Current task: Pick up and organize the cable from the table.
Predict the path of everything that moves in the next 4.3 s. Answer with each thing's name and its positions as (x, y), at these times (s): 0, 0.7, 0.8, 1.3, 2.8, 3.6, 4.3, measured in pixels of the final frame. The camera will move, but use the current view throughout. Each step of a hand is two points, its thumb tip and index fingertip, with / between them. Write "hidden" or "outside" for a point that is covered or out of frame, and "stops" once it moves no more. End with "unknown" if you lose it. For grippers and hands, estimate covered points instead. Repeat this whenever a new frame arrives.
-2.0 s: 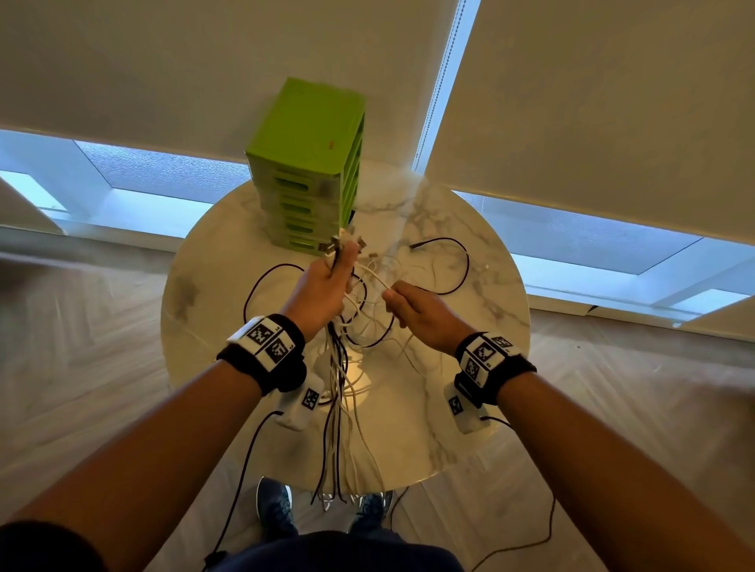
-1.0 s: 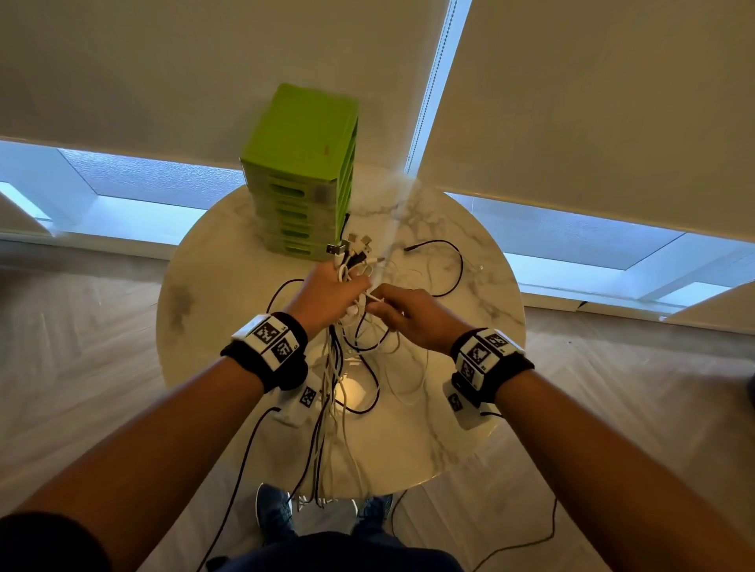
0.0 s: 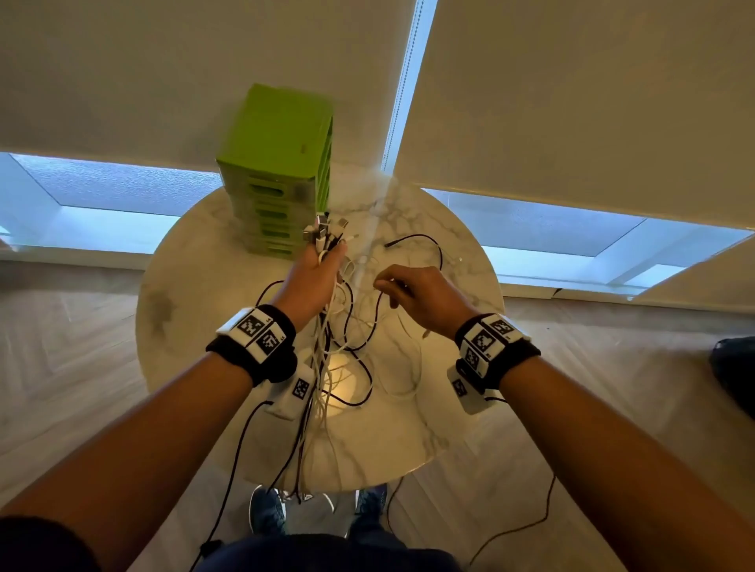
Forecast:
bundle of white and black USB cables: (324, 324) (378, 403) (387, 412) (382, 409) (357, 388) (283, 357) (285, 348)
thin white cable: (407, 330) (426, 473) (404, 467) (492, 419) hidden hidden hidden
left hand: (342, 241)/(341, 261) (438, 336)/(439, 345) (447, 350)/(448, 357) (440, 339)/(443, 342) (403, 313)/(386, 326) (270, 264)/(253, 277) (275, 268)/(267, 274)
right hand: (380, 282)/(376, 285) (471, 471)/(462, 456) (439, 448)/(436, 421) (489, 441)/(482, 442) (329, 426)/(333, 428) (277, 427)/(295, 408) (331, 344)/(334, 340)

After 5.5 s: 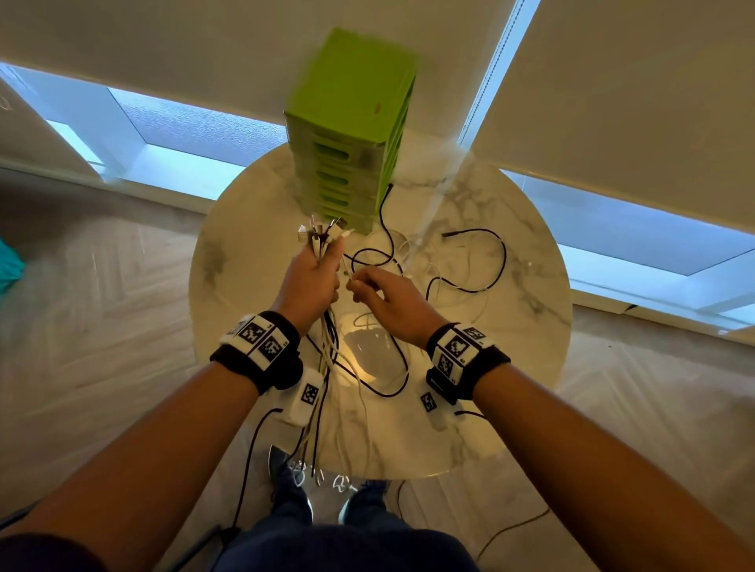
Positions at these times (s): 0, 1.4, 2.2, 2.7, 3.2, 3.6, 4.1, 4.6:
bundle of white and black USB cables: (329, 330) (310, 330) (302, 324) (300, 320) (267, 301) (295, 304) (312, 316) (280, 286)
thin white cable: (357, 289) (371, 284) (368, 256) (388, 261) (384, 236) (371, 236) (397, 249) (386, 248)
left hand: (340, 234)/(337, 258) (358, 248)/(351, 260) (354, 243)/(355, 247) (331, 230)/(326, 244) (270, 186)/(271, 205) (320, 202)/(319, 221) (366, 242)/(363, 256) (300, 186)/(298, 206)
right hand: (355, 282)/(351, 288) (372, 296)/(375, 310) (373, 252)/(367, 253) (382, 289)/(384, 290) (415, 248)/(413, 242) (378, 251)/(371, 250) (378, 255)/(379, 254) (417, 286)/(412, 294)

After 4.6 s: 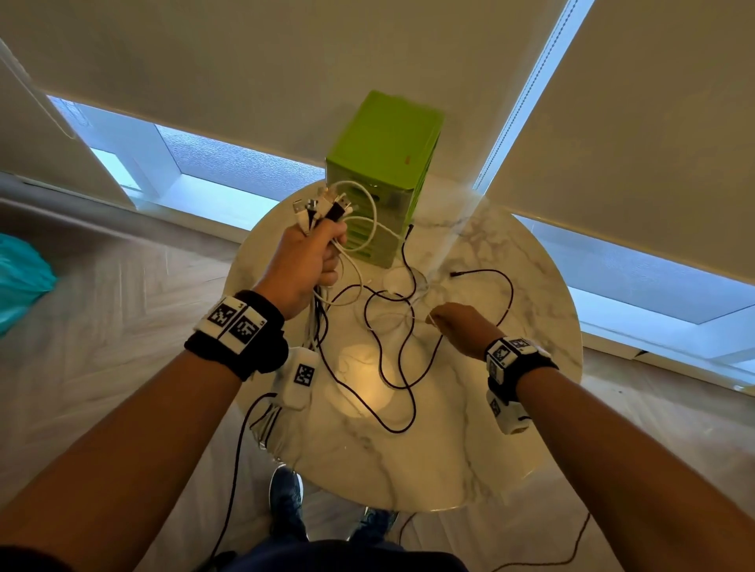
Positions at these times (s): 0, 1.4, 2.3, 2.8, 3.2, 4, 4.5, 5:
bundle of white and black USB cables: (317, 313) outside outside (6, 343) outside (6, 348) (50, 322) (116, 329)
thin white cable: (410, 283) (32, 335) (102, 351) (41, 351) (7, 279) (64, 324) hidden hidden
left hand: (341, 226)/(340, 244) outside outside outside outside outside outside (64, 213)/(41, 245)
right hand: (435, 320)/(429, 327) (103, 366)/(105, 300) (145, 363)/(160, 348) (37, 364)/(48, 324) (21, 293)/(29, 289) (87, 322)/(100, 311) (80, 387)/(119, 368) (186, 385)/(168, 361)

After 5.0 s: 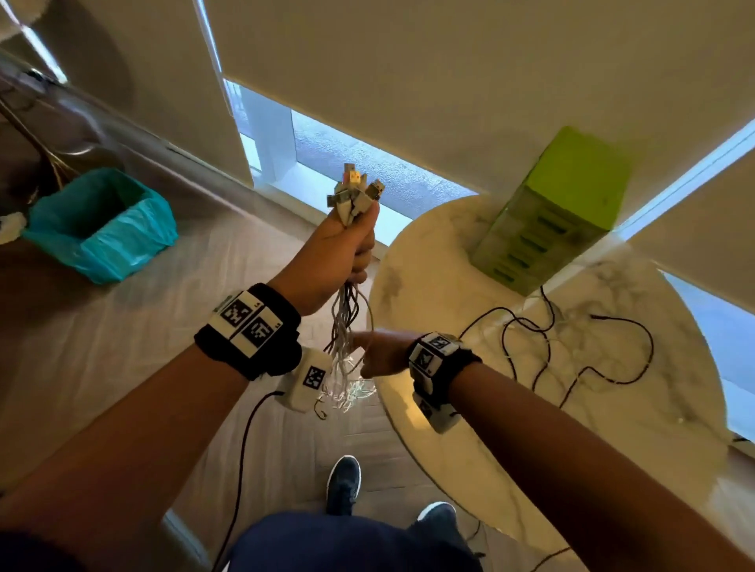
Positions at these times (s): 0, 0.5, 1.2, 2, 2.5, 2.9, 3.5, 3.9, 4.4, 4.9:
bundle of white and black USB cables: (346, 309) (473, 325) (488, 341) (471, 333) (445, 300) (438, 291) (453, 288) (475, 300) (481, 324) (484, 308)
thin white cable: hidden hidden (524, 348) (498, 322) (479, 334) (520, 297) (545, 299) (555, 315) (563, 307) (562, 326)
left hand: (373, 206)/(357, 231) (534, 251)/(518, 267) (523, 284)/(507, 284) (525, 281)/(513, 289) (487, 222)/(486, 242) (489, 202)/(484, 227) (511, 198)/(503, 220) (544, 233)/(527, 246) (568, 274)/(542, 292) (538, 249)/(536, 241)
right hand: (365, 369)/(345, 342) (515, 355)/(500, 351) (513, 359)/(517, 361) (498, 332)/(499, 330) (482, 356)/(477, 365) (522, 310)/(519, 321) (548, 316)/(542, 336) (556, 312)/(549, 328) (558, 308)/(554, 326) (562, 360)/(565, 367)

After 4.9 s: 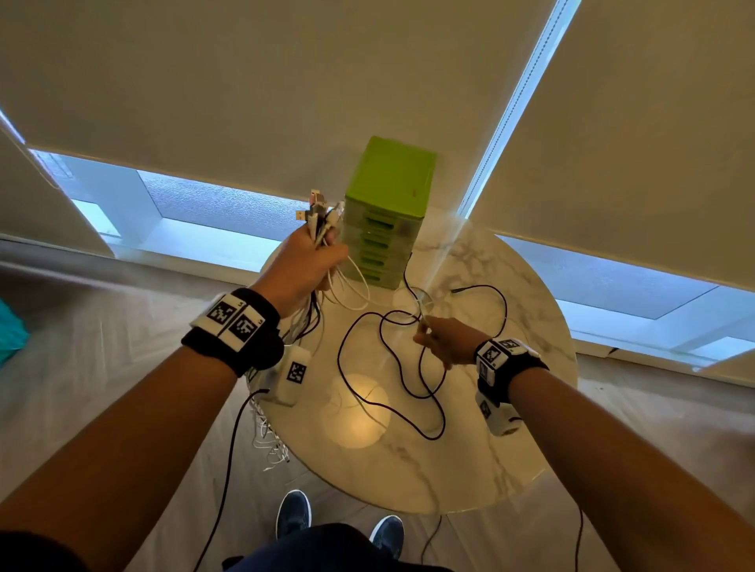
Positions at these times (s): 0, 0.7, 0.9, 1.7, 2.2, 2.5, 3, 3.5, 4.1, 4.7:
bundle of white and black USB cables: (309, 316) (440, 369) (467, 398) (544, 441) (579, 455) (572, 449) (627, 493) (681, 514) (572, 446) (500, 377)
thin white cable: (395, 309) (511, 414) (525, 424) (588, 441) (617, 463) (648, 474) (654, 551) hidden hidden hidden
left hand: (342, 251)/(332, 244) (505, 327)/(508, 328) (541, 357)/(542, 357) (594, 379)/(605, 387) (653, 400)/(649, 412) (644, 388)/(642, 395) (719, 446)/(709, 451) outside (627, 381)/(621, 384) (493, 300)/(489, 309)
right hand: (417, 337)/(422, 342) (501, 432)/(512, 395) (515, 427)/(506, 424) (599, 446)/(597, 474) (606, 448)/(597, 429) (660, 451)/(626, 461) (623, 557)/(623, 524) (599, 518)/(603, 542) (545, 538)/(543, 518) (528, 372)/(525, 356)

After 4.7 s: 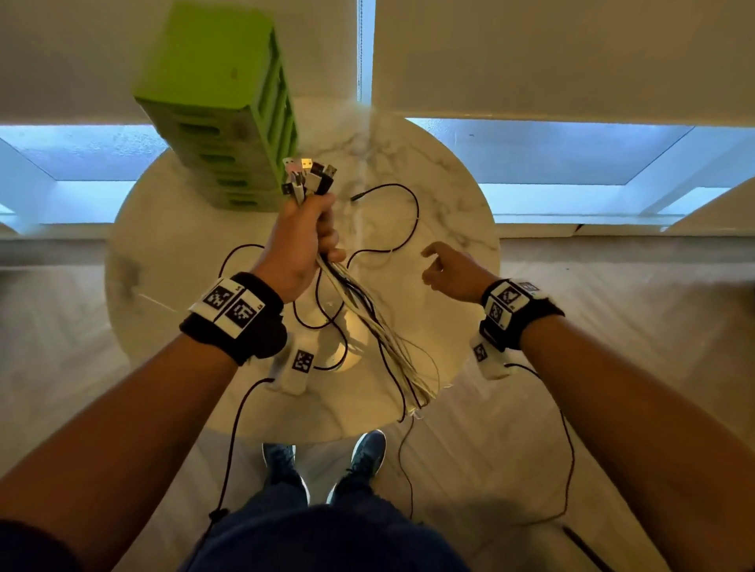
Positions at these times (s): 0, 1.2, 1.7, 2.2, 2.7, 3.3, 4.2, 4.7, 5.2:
bundle of white and black USB cables: (352, 295) (358, 264) (346, 274) (348, 274) (332, 275) (306, 255) (300, 276) (300, 269) (272, 275)
long black cable: (321, 316) (321, 316) (321, 316) (321, 316) (321, 316) (321, 316) (328, 292) (329, 334) (361, 315)
thin white cable: hidden (364, 211) (380, 253) (389, 210) (364, 207) (349, 269) (339, 215) (350, 242) (346, 257)
left hand: (331, 201)/(316, 214) (356, 182)/(354, 194) (336, 173)/(334, 193) (335, 165)/(333, 186) (337, 171)/(325, 195) (275, 173)/(264, 175) (296, 178)/(301, 193) (299, 161)/(286, 177) (268, 176)/(248, 182)
right hand: (421, 277)/(422, 259) (364, 205)/(363, 197) (377, 259)/(373, 267) (395, 206)/(393, 218) (355, 210)/(359, 219) (364, 278)/(349, 273) (328, 218)/(329, 216) (348, 269)/(354, 274) (361, 228)/(363, 237)

